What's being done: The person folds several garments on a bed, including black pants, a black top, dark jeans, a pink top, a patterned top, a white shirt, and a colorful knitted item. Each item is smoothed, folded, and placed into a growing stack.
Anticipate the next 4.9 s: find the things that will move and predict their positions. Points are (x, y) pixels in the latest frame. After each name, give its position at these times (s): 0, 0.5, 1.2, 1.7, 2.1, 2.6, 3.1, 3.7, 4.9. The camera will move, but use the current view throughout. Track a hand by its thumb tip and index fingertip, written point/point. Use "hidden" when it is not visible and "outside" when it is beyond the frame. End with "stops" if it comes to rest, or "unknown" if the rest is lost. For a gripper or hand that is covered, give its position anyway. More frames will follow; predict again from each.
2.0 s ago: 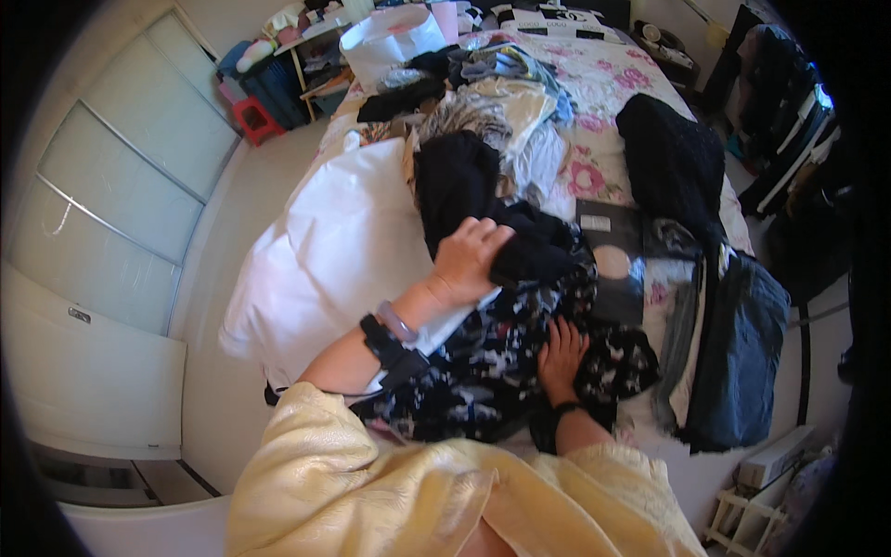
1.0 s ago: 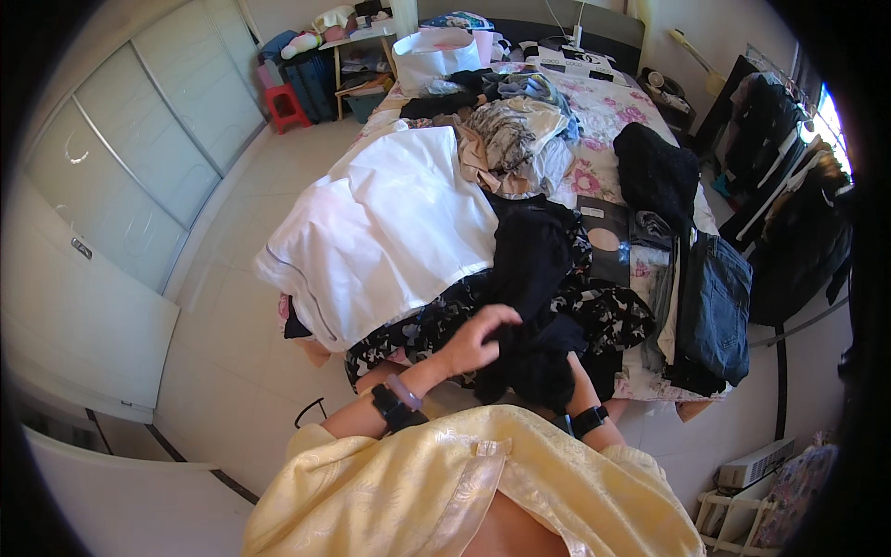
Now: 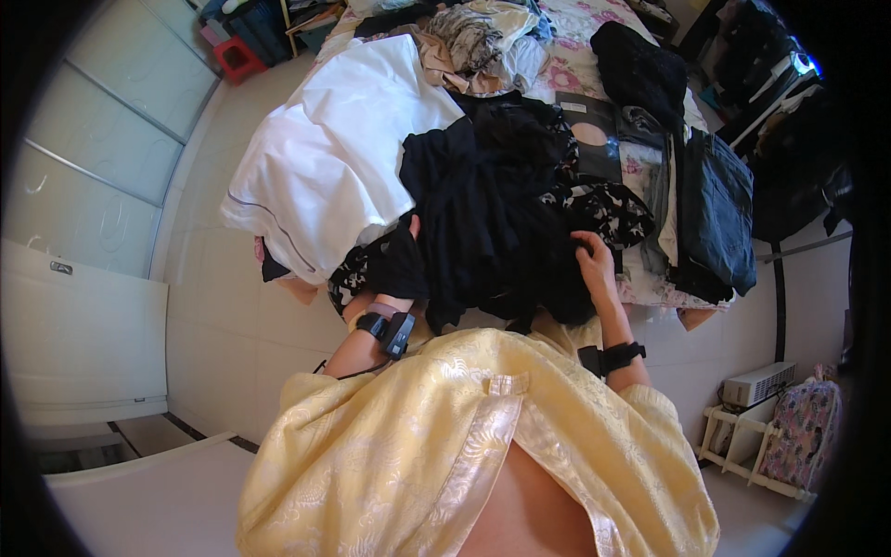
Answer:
black garment: (484, 230) (480, 226) (505, 217) (502, 199) (489, 207) (493, 219) (512, 222) (510, 159) (472, 213)
left hand: (424, 239)/(414, 224) (479, 248)/(459, 208) (460, 184)/(444, 170) (470, 202)/(454, 200) (449, 200)/(468, 206) (436, 209)/(457, 212) (479, 190)/(483, 174) (378, 101)/(396, 90) (443, 218)/(430, 186)
right hand: (579, 250)/(574, 236) (467, 212)/(491, 188) (579, 208)/(575, 202) (540, 159)/(559, 143) (480, 119)/(479, 110) (494, 307)/(489, 260) (542, 219)/(553, 198) (632, 96)/(631, 84) (535, 229)/(539, 197)

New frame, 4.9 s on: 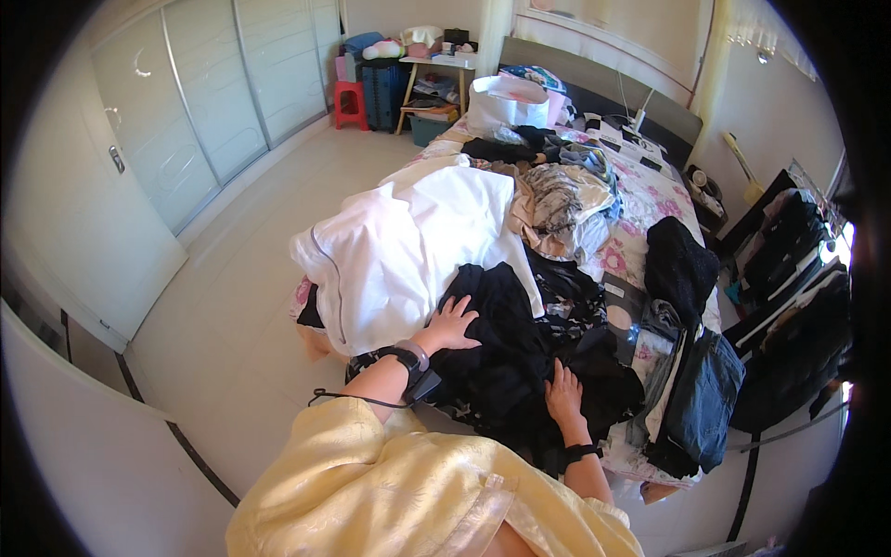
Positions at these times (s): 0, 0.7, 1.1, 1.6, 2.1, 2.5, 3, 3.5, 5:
beige garment: (529, 223) (529, 223) (529, 223) (529, 223) (526, 218) (532, 151) (533, 253) (483, 302) (525, 371)
left hand: (475, 348)/(474, 316) (471, 349)/(469, 324) (473, 348)/(469, 326) (512, 255)/(509, 231) (519, 213)/(518, 208) (496, 115)/(496, 109) (472, 253)/(513, 239) (520, 214)/(506, 170) (526, 273)/(542, 267)
right hand: (546, 384)/(559, 359) (546, 382)/(557, 361) (554, 368)/(567, 352) (551, 368)/(562, 352) (545, 371)/(557, 356) (546, 365)/(559, 351) (549, 363)/(560, 349) (549, 370)/(560, 356) (549, 361)/(563, 349)

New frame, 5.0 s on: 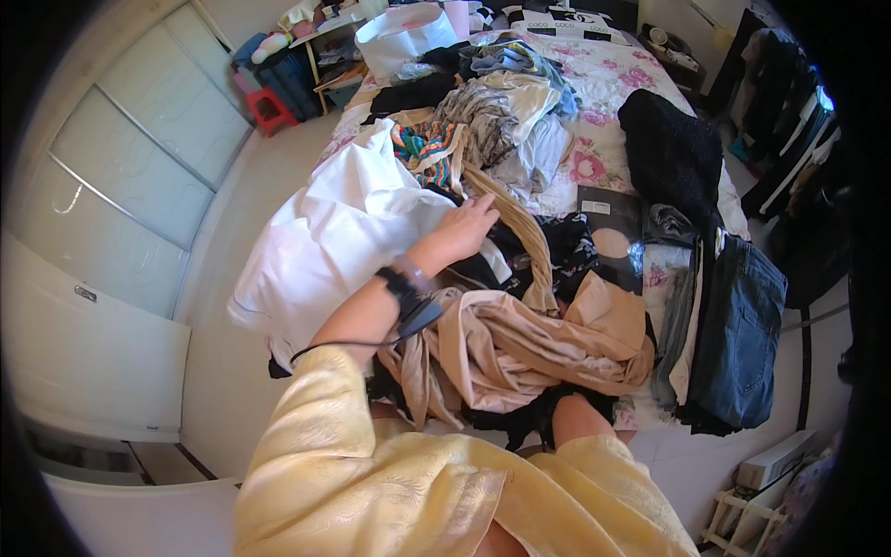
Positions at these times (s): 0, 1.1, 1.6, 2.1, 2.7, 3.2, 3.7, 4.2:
colorful striped knitted top: (425, 150) (425, 150) (433, 157) (340, 64) (376, 166) (397, 206) (456, 214) (484, 417)
left hand: (473, 232)/(490, 216) (460, 290)/(486, 277) (451, 188)/(435, 173) outside outside (255, 111)/(281, 76) (257, 141)/(267, 126) (365, 461)/(381, 444)
right hand: (542, 318)/(555, 298) (536, 318)/(549, 300) (534, 321)/(547, 303) (537, 317)/(552, 299) (585, 317)/(582, 289) (615, 130)/(607, 110) (757, 137)/(744, 112) (646, 461)/(651, 447)

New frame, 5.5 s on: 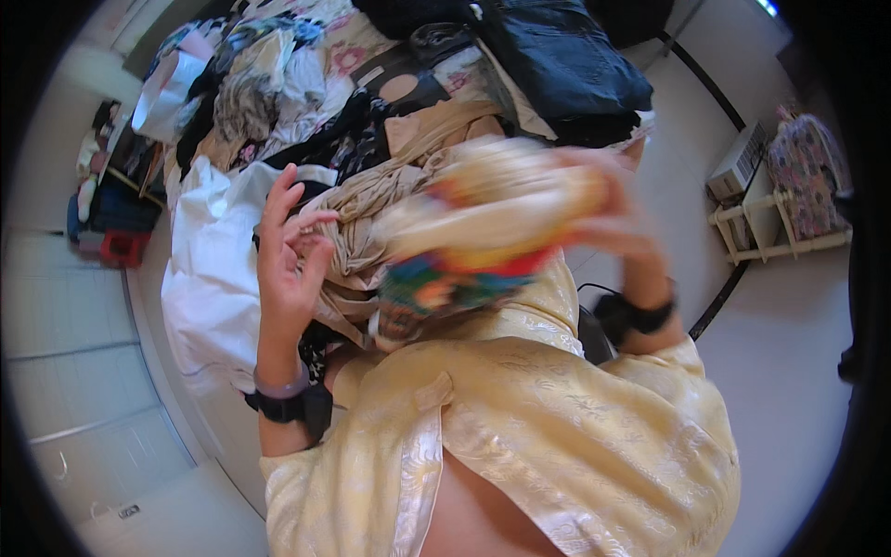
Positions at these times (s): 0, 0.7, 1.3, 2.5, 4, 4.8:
black garment: (449, 257) (449, 257) (449, 257) (415, 208) (430, 199) (425, 191)
beige garment: (390, 188) (390, 188) (390, 188) (296, 207) (323, 181) (329, 187)
colorful striped knitted top: (480, 230) (684, 252) (641, 248) (641, 248) (641, 248) hidden
small black cloth: hidden hidden hidden hidden (650, 245) (610, 224)
left hand: (328, 244)/(302, 192) (331, 281)/(323, 243) (339, 288)/(322, 255) (271, 175)/(275, 159) (375, 222)/(362, 188) (380, 231)/(364, 194)
right hand: (569, 231)/(559, 173) (725, 242)/(725, 235) (493, 180)/(482, 149) (304, 105)/(295, 79) (727, 220)/(732, 206) (465, 201)/(466, 176)

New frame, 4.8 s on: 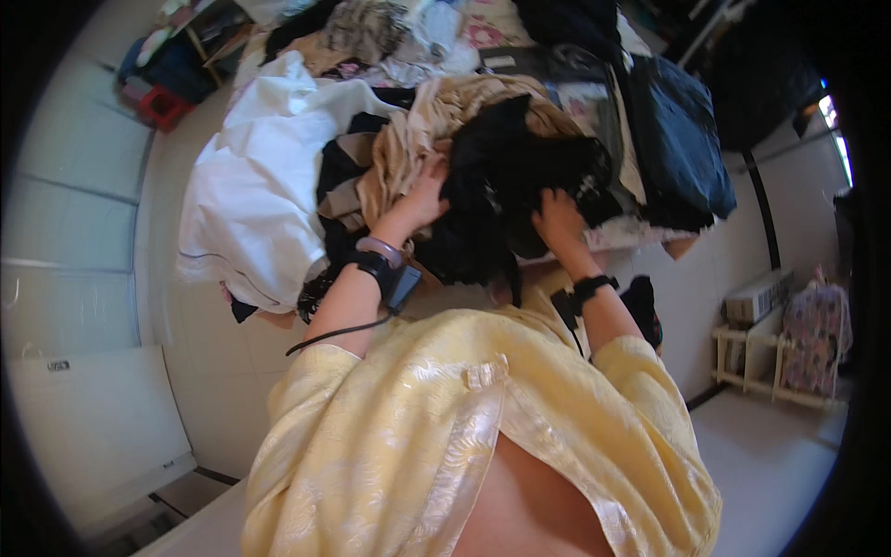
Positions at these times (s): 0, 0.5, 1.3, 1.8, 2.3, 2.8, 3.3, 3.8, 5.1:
black garment: (501, 188) (536, 196) stops
beige garment: (425, 139) (481, 104) stops
gray-beige patterned top: (368, 28) (368, 28) (359, 22) (476, 38) (486, 24) stops
white paint-streaked pants: outside outside outside outside (382, 4) (413, 145) (412, 166) (362, 143) (410, 170)
left hand: (446, 204)/(449, 163) (453, 200)/(460, 180) (393, 34)/(383, 29) (471, 37)/(469, 14) (381, 32)/(374, 27) (362, 221)/(375, 198) (444, 250)/(440, 203) (226, 210)/(242, 198) (379, 152)/(382, 142)
right hand: (534, 215)/(545, 194) (470, 159)/(481, 136) (482, 198)/(491, 174) (484, 200)/(492, 174) (482, 202)/(490, 177) (481, 189)/(486, 165) (502, 155)/(492, 164) (541, 128)/(536, 118) (423, 205)/(423, 182)

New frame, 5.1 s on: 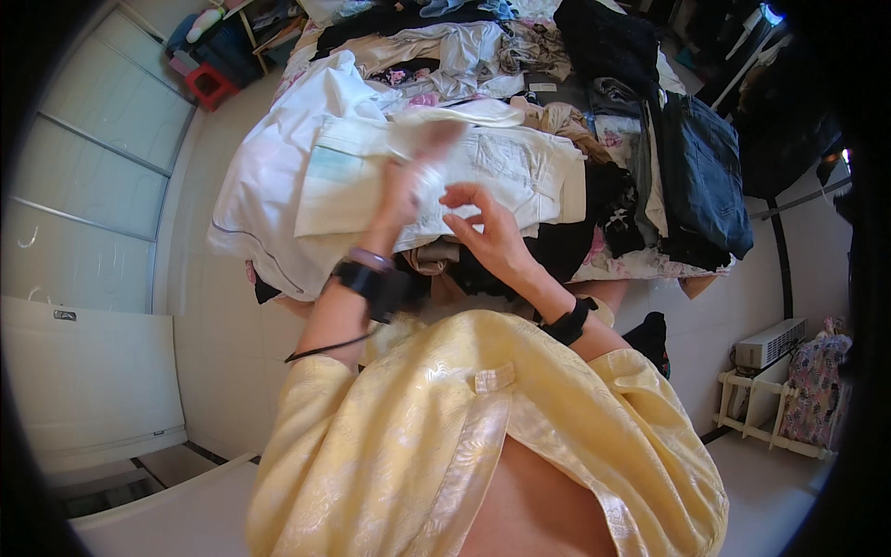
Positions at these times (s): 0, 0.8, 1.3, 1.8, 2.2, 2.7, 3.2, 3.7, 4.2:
white paint-streaked pants: (452, 178) (363, 189) (380, 177) (405, 238) (413, 251) (418, 248) (373, 207) (373, 201) (384, 197)
left hand: (424, 158)/(428, 149) (274, 184)/(264, 157) (291, 158)/(302, 142) (255, 346)/(250, 330) (266, 391)/(260, 383) (198, 364)/(191, 363) (225, 171)/(211, 158) (272, 239)/(274, 245) (236, 240)/(240, 232)
right hand: (461, 212)/(463, 191) (527, 150)/(524, 128) (559, 194)/(554, 185) (557, 341)/(555, 333) (565, 345)/(560, 336) (576, 308)/(574, 293) (570, 169)/(572, 151) (577, 220)/(586, 217) (565, 228)/(574, 222)

